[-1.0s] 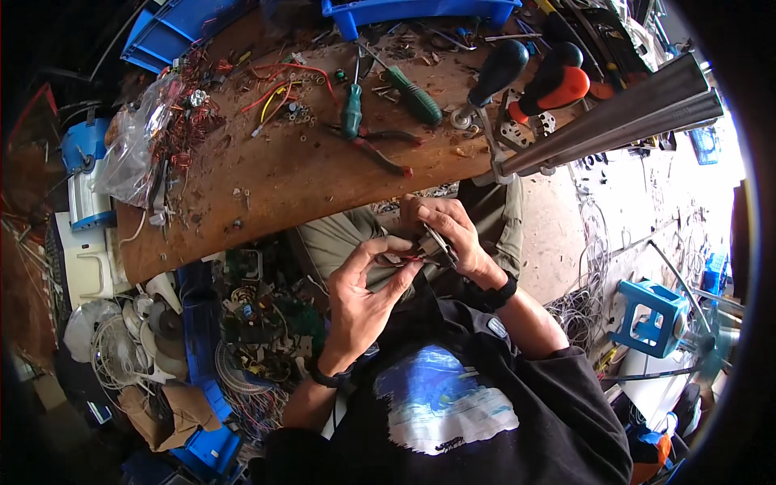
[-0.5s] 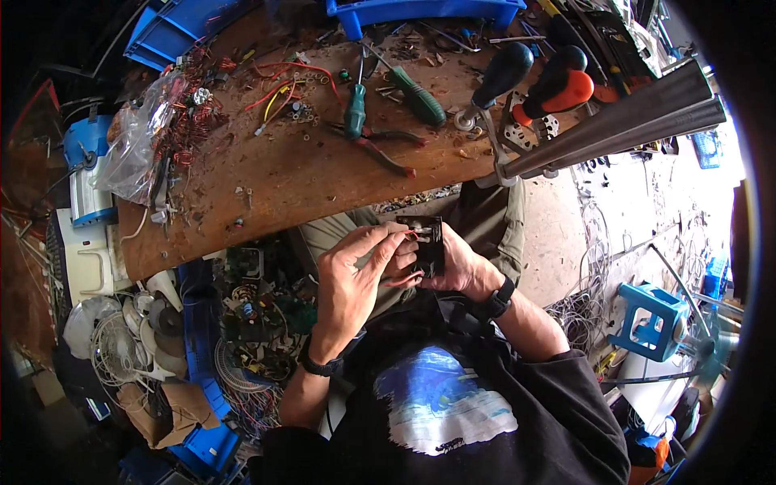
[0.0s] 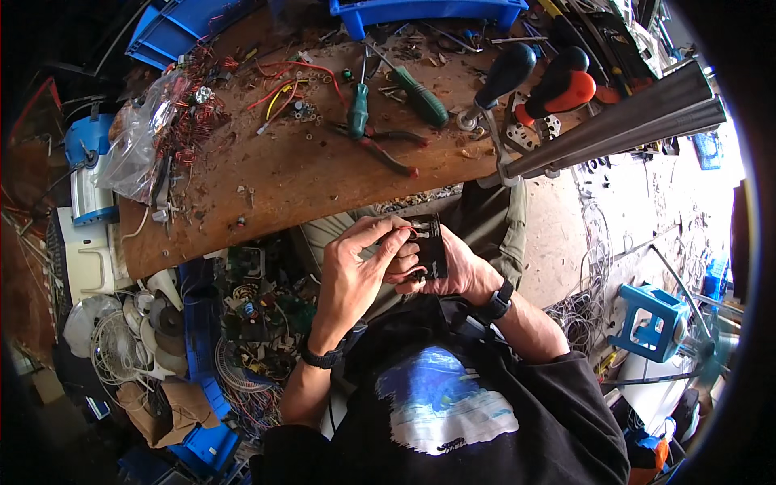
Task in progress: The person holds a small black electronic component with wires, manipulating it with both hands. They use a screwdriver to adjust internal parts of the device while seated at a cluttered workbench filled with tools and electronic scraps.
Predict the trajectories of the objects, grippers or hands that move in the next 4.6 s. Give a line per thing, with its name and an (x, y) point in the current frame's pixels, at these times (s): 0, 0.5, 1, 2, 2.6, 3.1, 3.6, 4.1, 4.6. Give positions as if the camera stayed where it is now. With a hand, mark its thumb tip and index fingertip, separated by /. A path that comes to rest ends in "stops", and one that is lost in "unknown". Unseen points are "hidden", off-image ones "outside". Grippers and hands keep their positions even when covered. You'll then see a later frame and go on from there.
small black electronic component with wires: (427, 246) (427, 246) (427, 246) (422, 247) (418, 250) (412, 243) (407, 239) (398, 232) (402, 234)
left hand: (402, 235)/(404, 225) (394, 229)/(403, 227) (400, 233)/(402, 227) (402, 253)/(398, 229) (410, 255)/(409, 230) (406, 250)/(403, 228) (402, 252)/(402, 228) (394, 248)/(390, 222) (393, 251)/(391, 227)
right hand: (404, 220)/(418, 237) (403, 218)/(420, 243) (404, 225)/(419, 245) (406, 227)/(399, 242) (411, 223)/(393, 236) (416, 216)/(392, 219) (419, 211)/(397, 206) (408, 230)/(394, 216) (400, 253)/(393, 214)

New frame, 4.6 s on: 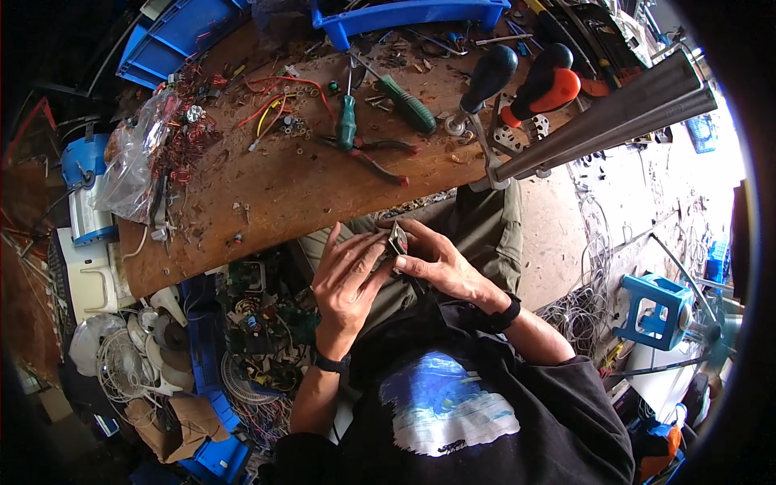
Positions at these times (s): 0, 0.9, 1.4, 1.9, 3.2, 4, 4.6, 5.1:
small black electronic component with wires: (396, 242) (396, 240) (404, 234) (403, 234) (402, 235) (409, 236) (407, 244) (391, 261)
left hand: (388, 260)/(385, 237) (386, 258)/(380, 230) (392, 255)/(387, 230) (392, 251)/(391, 235) (392, 251)/(382, 226) (394, 253)/(385, 224) (385, 255)/(389, 237) (365, 267)/(372, 253)
right hand: (395, 262)/(387, 222) (403, 263)/(391, 221) (410, 249)/(406, 218) (407, 246)/(403, 220) (408, 252)/(403, 222) (409, 253)/(410, 217) (416, 264)/(416, 220) (416, 282)/(423, 273)

